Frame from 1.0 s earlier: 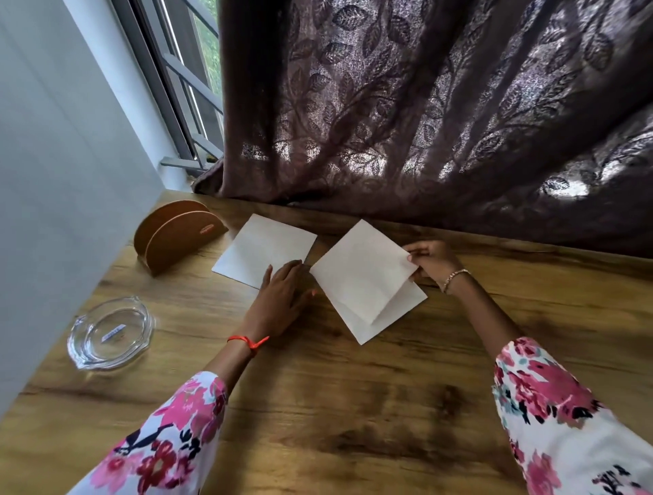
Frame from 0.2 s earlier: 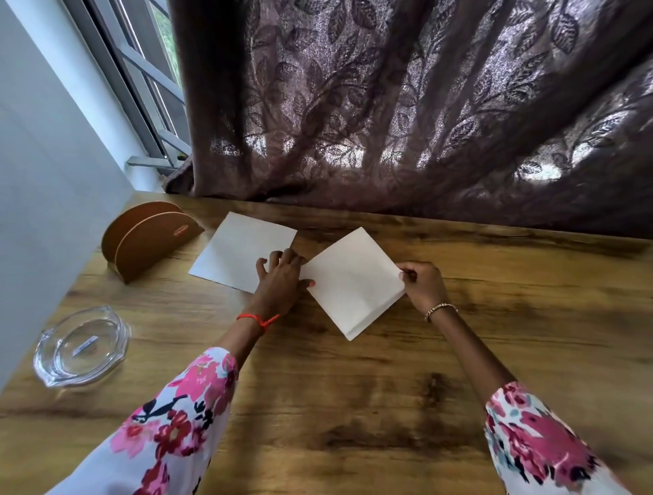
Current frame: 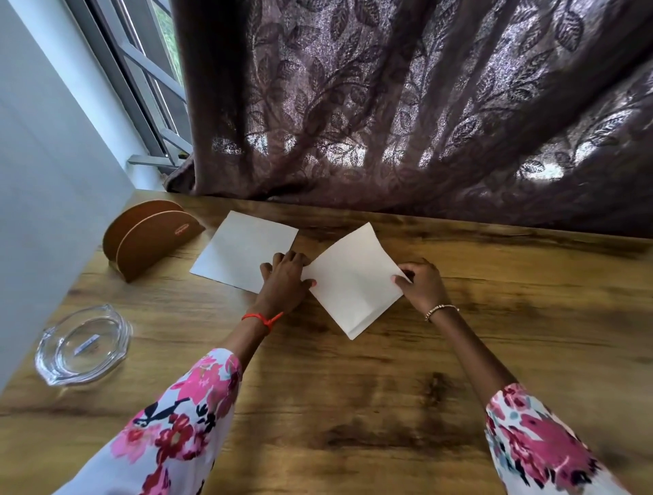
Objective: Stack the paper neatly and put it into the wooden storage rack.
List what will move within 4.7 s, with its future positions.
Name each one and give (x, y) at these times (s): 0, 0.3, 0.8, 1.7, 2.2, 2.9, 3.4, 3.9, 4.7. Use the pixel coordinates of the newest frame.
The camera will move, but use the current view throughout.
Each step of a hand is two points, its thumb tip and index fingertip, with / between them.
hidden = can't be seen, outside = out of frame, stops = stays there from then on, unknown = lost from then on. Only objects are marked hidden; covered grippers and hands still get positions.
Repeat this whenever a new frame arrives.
white square paper napkin: (355, 278) (356, 282) (291, 265) (255, 260) (265, 256) (278, 264) (279, 257) (290, 275) (299, 292)
white square paper napkin: (244, 250) (244, 250) (244, 250) (238, 272) hidden hidden hidden hidden hidden
left hand: (312, 275)/(305, 255) (310, 281)/(309, 266) (244, 276)/(245, 255) (217, 263)/(205, 263) (223, 260)/(223, 254) (226, 274)/(227, 269) (230, 279)/(233, 269) (249, 283)/(249, 272) (240, 300)/(254, 290)
right hand: (394, 275)/(395, 267) (385, 287)/(394, 273) (336, 254)/(334, 240) (273, 252)/(285, 239) (294, 241)/(303, 246) (330, 266)/(333, 248) (320, 259)/(314, 261) (316, 273)/(313, 263) (338, 273)/(330, 271)

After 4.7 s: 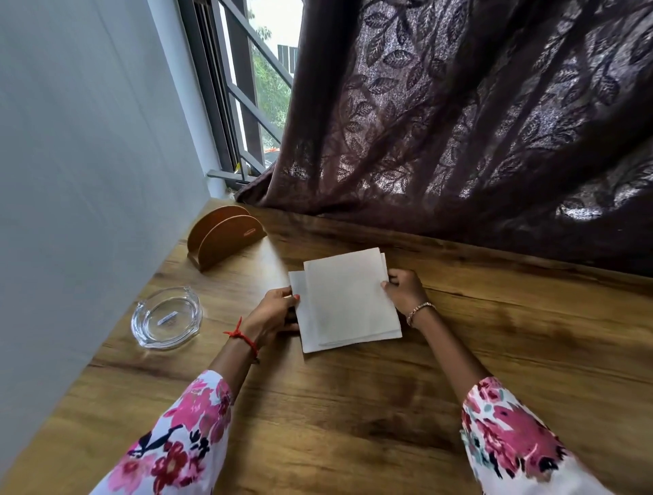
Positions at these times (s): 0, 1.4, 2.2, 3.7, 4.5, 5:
white square paper napkin: (347, 296) (328, 283) (329, 272) (217, 205) (217, 216) (214, 221)
left hand: (296, 297)/(308, 290) (288, 280)/(295, 271) (272, 277)/(270, 268) (177, 243)/(171, 243) (190, 260)/(186, 260) (204, 261)/(183, 248)
right hand: (384, 283)/(376, 281) (360, 299)/(357, 290) (374, 280)/(370, 260) (269, 200)/(266, 200) (267, 220)/(265, 227) (266, 223)/(253, 213)

